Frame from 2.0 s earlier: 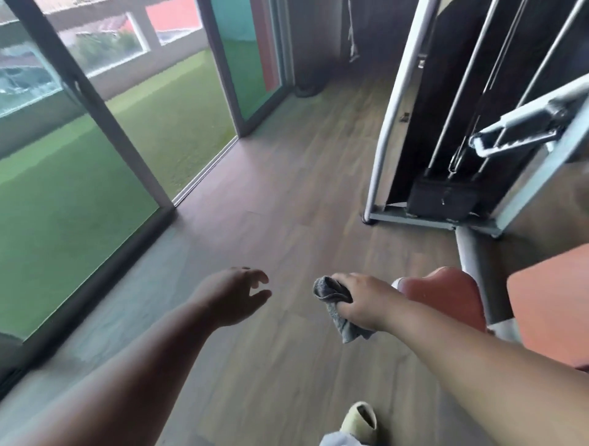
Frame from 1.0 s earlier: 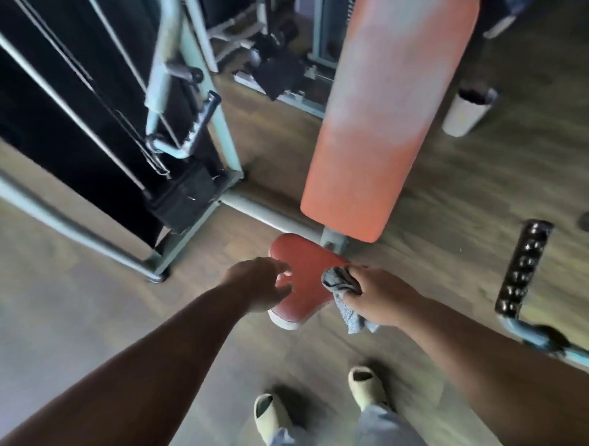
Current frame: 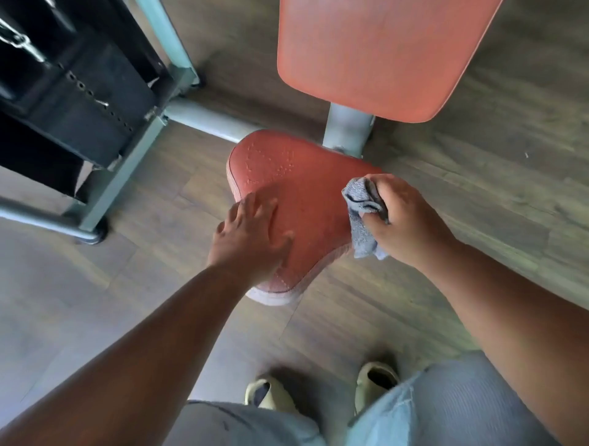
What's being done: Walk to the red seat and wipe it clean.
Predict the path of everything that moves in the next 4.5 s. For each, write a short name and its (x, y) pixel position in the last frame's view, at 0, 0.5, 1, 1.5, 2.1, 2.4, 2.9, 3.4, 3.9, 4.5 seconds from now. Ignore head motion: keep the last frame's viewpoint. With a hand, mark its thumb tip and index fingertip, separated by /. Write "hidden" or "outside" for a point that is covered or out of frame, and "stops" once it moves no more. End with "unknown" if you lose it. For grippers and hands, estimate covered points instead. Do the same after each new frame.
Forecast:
gray cleaning cloth: (365, 216) (320, 223) (327, 226) (341, 227) (360, 206) (330, 218) (286, 178) (288, 178) (303, 181) (264, 153)
right hand: (366, 210)/(366, 184) (318, 237)/(320, 206) (333, 234)/(322, 197) (343, 233)/(329, 193) (355, 203)/(343, 173) (335, 222)/(318, 187) (283, 176)/(273, 149) (292, 179)/(276, 153) (297, 180)/(282, 155) (262, 147)/(248, 129)

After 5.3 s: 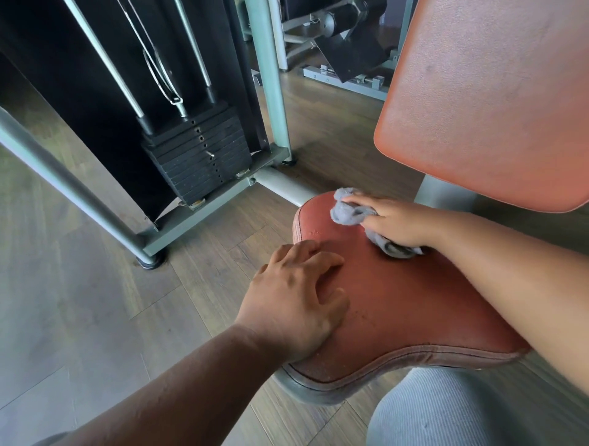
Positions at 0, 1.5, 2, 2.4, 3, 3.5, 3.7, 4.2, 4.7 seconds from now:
gray cleaning cloth: (365, 223) (353, 326) (346, 322) (381, 335) (371, 346) (389, 363) (338, 354) (324, 264) (335, 205)
left hand: (342, 290)/(343, 253) (386, 282)/(375, 234) (376, 305)/(360, 246) (417, 362)/(381, 263) (399, 400)/(365, 269) (386, 399)/(367, 302) (377, 405)/(323, 292) (348, 256)/(330, 258) (371, 199)/(343, 205)
right hand: (362, 216)/(342, 195) (416, 247)/(394, 221) (417, 245)/(393, 220) (419, 246)/(395, 221) (419, 245)/(394, 221) (420, 248)/(397, 222) (420, 248)/(397, 221) (413, 246)/(396, 218) (410, 243)/(395, 213)

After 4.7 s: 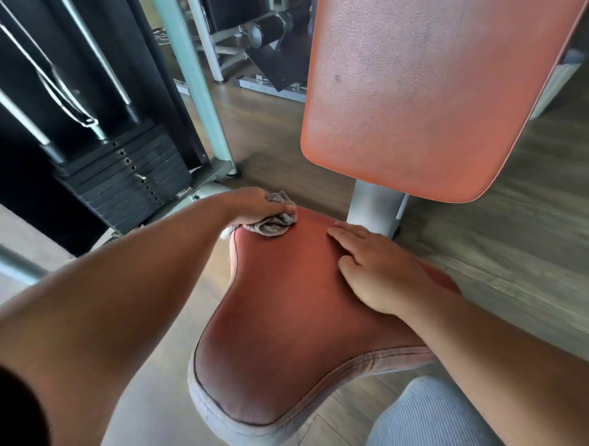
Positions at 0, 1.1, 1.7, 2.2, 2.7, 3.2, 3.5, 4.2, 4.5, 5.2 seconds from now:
gray cleaning cloth: (271, 219) (264, 376) (375, 369) (336, 341) (423, 317) (407, 318) (377, 279) (275, 284) (316, 282) (249, 435)
left hand: (305, 209)/(281, 217) (313, 409)/(244, 285) (404, 395)/(372, 277) (318, 301)/(307, 274) (324, 294)/(316, 257) (323, 293)/(316, 258) (327, 296)/(318, 261) (280, 366)/(231, 280) (265, 379)/(215, 286) outside/(152, 398)
right hand: (344, 250)/(327, 220) (345, 250)/(329, 223) (391, 236)/(368, 223) (349, 357)/(342, 314) (431, 286)/(421, 268) (409, 292)/(424, 259) (370, 255)/(373, 236) (268, 288)/(257, 244) (310, 270)/(306, 240) (244, 431)/(227, 371)

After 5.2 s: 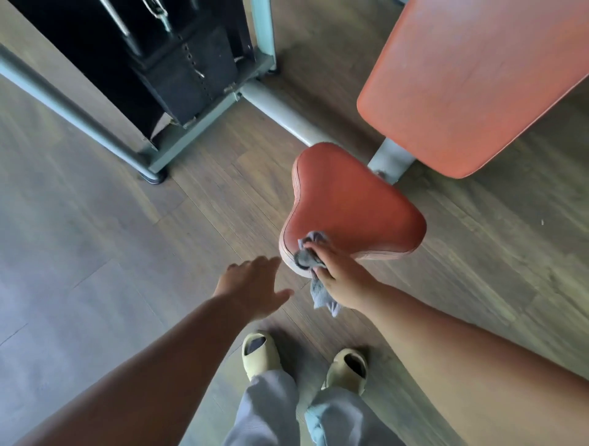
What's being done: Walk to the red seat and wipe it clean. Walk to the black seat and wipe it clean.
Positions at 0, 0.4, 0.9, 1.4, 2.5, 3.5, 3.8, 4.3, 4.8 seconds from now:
gray cleaning cloth: (316, 271) (289, 388) hidden outside outside outside outside outside outside
left hand: (295, 288)/(281, 253) (87, 421)/(91, 337) unknown
right hand: (315, 270)/(306, 248) (233, 344)/(222, 302) unknown

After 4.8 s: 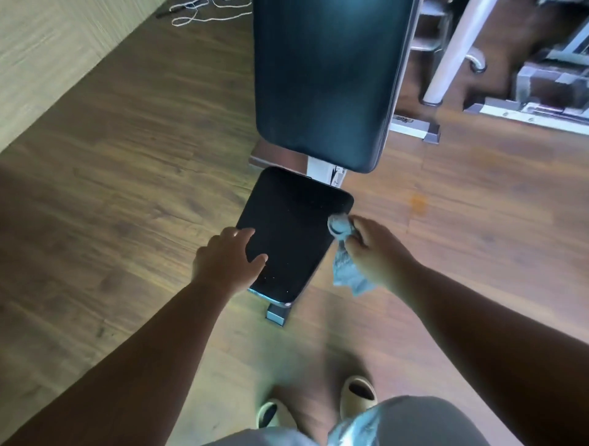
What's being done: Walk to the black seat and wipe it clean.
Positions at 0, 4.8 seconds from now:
gray cleaning cloth: (346, 255) (310, 197)
left hand: (266, 252)/(251, 228) (273, 255)/(265, 232)
right hand: (351, 235)/(345, 235) (293, 189)/(288, 171)

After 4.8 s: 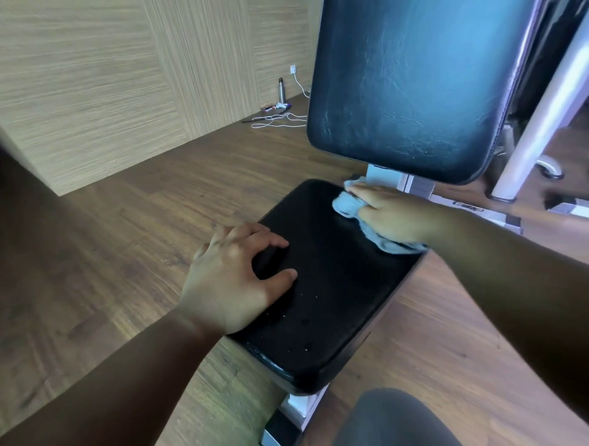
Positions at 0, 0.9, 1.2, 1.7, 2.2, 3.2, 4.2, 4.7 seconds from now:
gray cleaning cloth: (366, 221) (297, 298) (332, 320) (343, 304) (338, 297) (264, 265) (280, 231) (277, 237)
left hand: (296, 270)/(289, 239) (268, 245)/(276, 225) (344, 318)/(321, 261) (345, 362)/(323, 283) (344, 378)/(324, 291) (292, 259)/(265, 255) (308, 229)/(278, 248) (312, 225)/(281, 247)
right hand: (343, 199)/(338, 182) (281, 294)/(277, 246) (361, 229)/(348, 202) (366, 229)/(353, 207) (376, 227)/(359, 216) (369, 228)/(363, 211) (371, 224)/(354, 205) (369, 223)/(354, 202)

